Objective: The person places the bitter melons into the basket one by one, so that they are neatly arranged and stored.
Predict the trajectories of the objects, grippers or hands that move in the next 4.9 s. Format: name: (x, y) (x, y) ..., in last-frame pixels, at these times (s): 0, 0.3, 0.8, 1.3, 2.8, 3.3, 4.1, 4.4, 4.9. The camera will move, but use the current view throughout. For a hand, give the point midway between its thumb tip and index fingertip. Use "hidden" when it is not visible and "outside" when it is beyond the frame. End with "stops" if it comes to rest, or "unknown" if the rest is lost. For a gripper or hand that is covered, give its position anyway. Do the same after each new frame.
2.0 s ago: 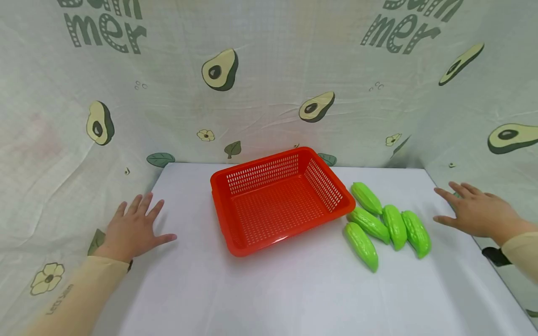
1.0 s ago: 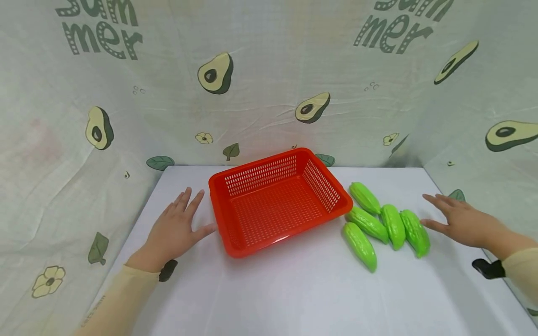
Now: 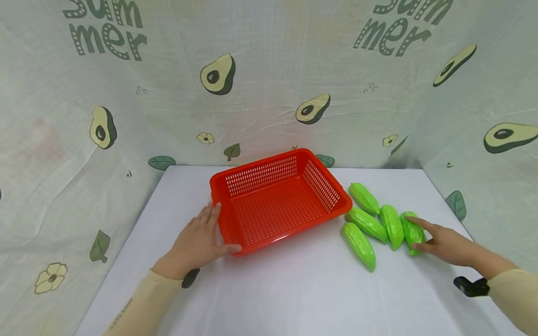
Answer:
green bitter melon: (413, 232) (413, 232) (413, 231) (425, 222) (260, 194) (243, 208) (237, 217) stops
right hand: (416, 234) (415, 234) (414, 232) (427, 225) (255, 198) (238, 210) (235, 215) (234, 215) (255, 180)

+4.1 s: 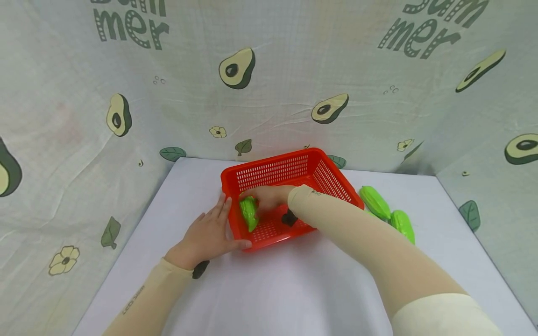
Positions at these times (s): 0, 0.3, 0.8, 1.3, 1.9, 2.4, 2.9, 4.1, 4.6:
green bitter melon: (403, 227) (403, 227) (403, 227) (403, 227) (403, 227) (407, 233) (407, 233) (418, 225) (413, 193)
right hand: (246, 211) (245, 210) (269, 177) (371, 174) (410, 222) (406, 232) (406, 232) (419, 223) (414, 191)

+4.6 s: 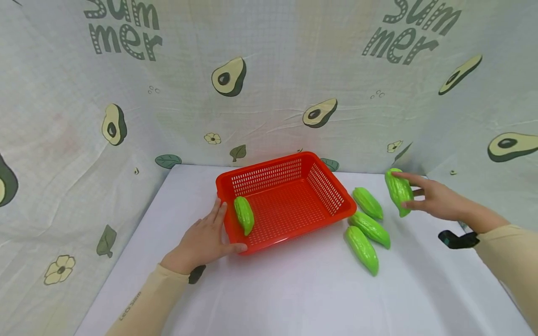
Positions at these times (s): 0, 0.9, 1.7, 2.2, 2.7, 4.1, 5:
green bitter melon: (399, 191) (304, 180) (266, 199) (260, 206) stops
right hand: (402, 190) (302, 180) (261, 199) (256, 205) (253, 208) (323, 161) (375, 193)

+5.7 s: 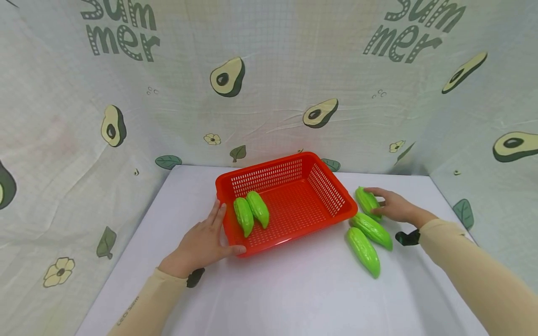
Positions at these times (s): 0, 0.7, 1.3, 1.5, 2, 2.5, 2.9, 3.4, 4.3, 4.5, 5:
green bitter melon: (369, 203) (370, 205) (370, 205) (370, 205) (370, 204) (378, 202) (386, 183) (353, 160) (290, 185) (285, 186) (279, 194)
right hand: (371, 202) (370, 203) (369, 203) (370, 203) (370, 203) (379, 200) (388, 180) (354, 158) (288, 184) (283, 186) (276, 194)

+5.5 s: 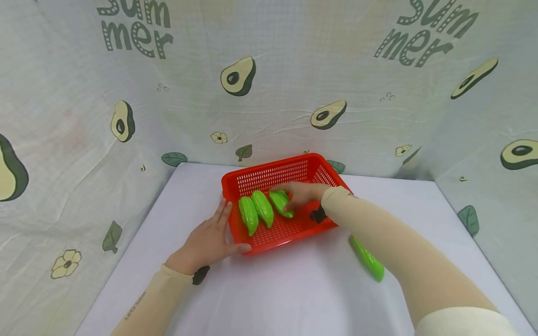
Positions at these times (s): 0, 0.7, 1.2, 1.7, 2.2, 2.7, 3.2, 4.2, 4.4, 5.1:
right hand: (277, 203) (273, 205) (272, 205) (272, 204) (278, 194) (309, 174) (368, 187) (381, 232) (382, 233) (384, 236)

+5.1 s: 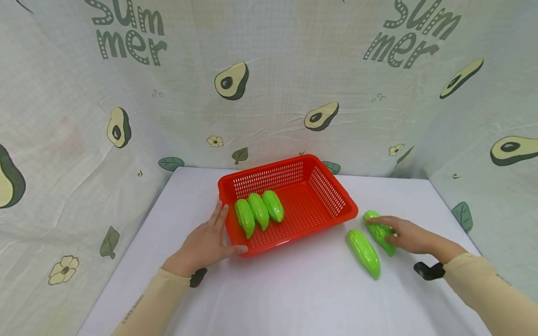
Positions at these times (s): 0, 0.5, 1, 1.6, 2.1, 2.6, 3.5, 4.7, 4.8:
green bitter melon: (380, 232) (382, 232) (387, 225) (392, 204) (357, 178) (320, 176) (294, 193) (287, 202) (287, 202)
right hand: (379, 235) (379, 235) (387, 227) (393, 207) (357, 181) (319, 179) (290, 195) (283, 202) (284, 202)

